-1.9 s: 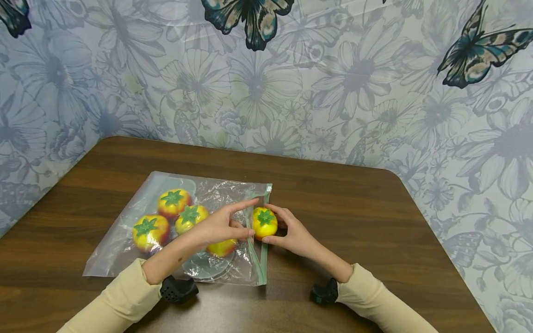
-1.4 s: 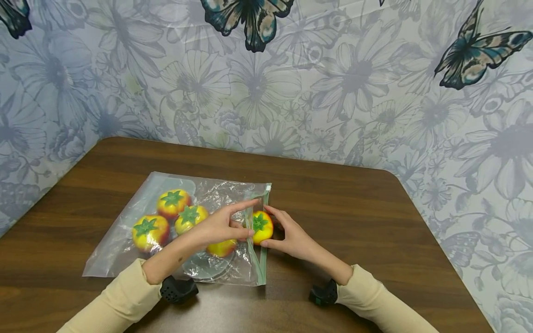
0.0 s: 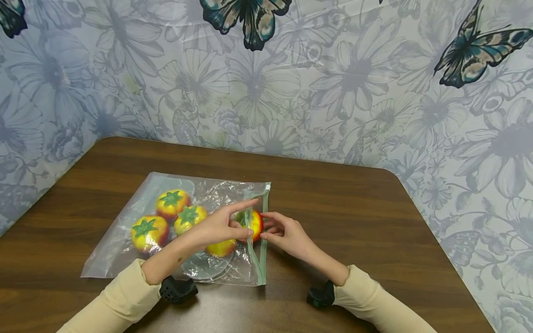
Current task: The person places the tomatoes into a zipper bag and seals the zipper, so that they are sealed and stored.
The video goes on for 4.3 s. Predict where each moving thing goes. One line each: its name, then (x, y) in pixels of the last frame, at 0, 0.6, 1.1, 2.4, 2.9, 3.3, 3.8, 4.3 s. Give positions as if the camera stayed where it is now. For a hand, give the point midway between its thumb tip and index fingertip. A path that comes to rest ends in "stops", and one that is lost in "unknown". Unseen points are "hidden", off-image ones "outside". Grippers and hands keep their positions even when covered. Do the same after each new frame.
clear zipper bag: (189, 231) (189, 231) (190, 232) (189, 232) (189, 232) (190, 233) (192, 236) (198, 238)
yellow-red tomato: (251, 225) (240, 227) (234, 230) stops
left hand: (254, 217) (255, 218) (256, 219) (256, 219) (256, 217) (258, 220) (256, 214) (260, 159)
right hand: (261, 226) (251, 231) (249, 233) (284, 224) (264, 277) (252, 283) (258, 291) (262, 289)

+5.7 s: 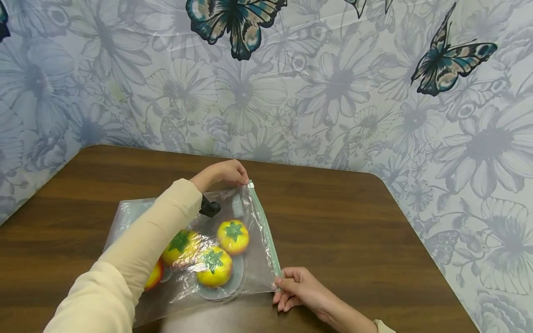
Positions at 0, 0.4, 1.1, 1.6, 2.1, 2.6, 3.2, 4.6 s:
clear zipper bag: (197, 250) (212, 255) (232, 249) (227, 250) (229, 253) (226, 251) (224, 253) (216, 247)
yellow-red tomato: (233, 237) (247, 230) (256, 217) (218, 229) (219, 232) (214, 232) (213, 235) (205, 233)
yellow-red tomato: (214, 266) (244, 267) (272, 248) (264, 249) (265, 251) (261, 248) (261, 248) (255, 239)
yellow-red tomato: (181, 247) (206, 262) (235, 263) (226, 264) (228, 266) (226, 266) (226, 267) (221, 261)
yellow-red tomato: hidden (173, 252) (201, 278) (193, 280) (195, 282) (192, 283) (192, 285) (186, 284)
yellow-red tomato: (152, 274) (173, 301) (230, 309) (230, 306) (235, 308) (234, 307) (237, 310) (233, 303)
left hand: (246, 185) (235, 172) (208, 160) (193, 163) (201, 162) (201, 159) (201, 157) (191, 151)
right hand: (273, 289) (303, 258) (320, 203) (315, 192) (314, 193) (267, 153) (207, 157) (242, 166)

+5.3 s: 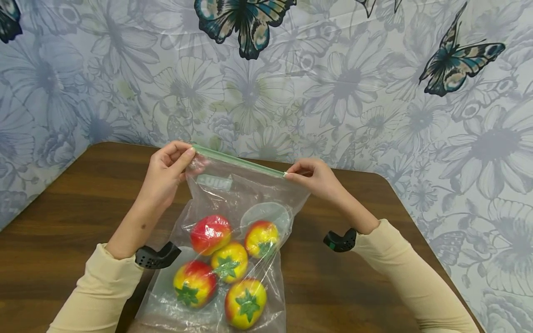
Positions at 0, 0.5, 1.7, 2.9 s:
yellow-red tomato: (211, 235) (210, 235) (205, 225) (215, 214)
yellow-red tomato: (261, 240) (261, 239) (256, 230) (260, 225)
yellow-red tomato: (229, 262) (229, 262) (224, 250) (228, 238)
yellow-red tomato: (195, 284) (195, 284) (191, 268) (193, 241)
yellow-red tomato: (246, 303) (246, 304) (239, 289) (228, 276)
left hand: (193, 151) (192, 151) (194, 143) (152, 249)
right hand: (286, 177) (298, 180) (303, 178) (304, 194)

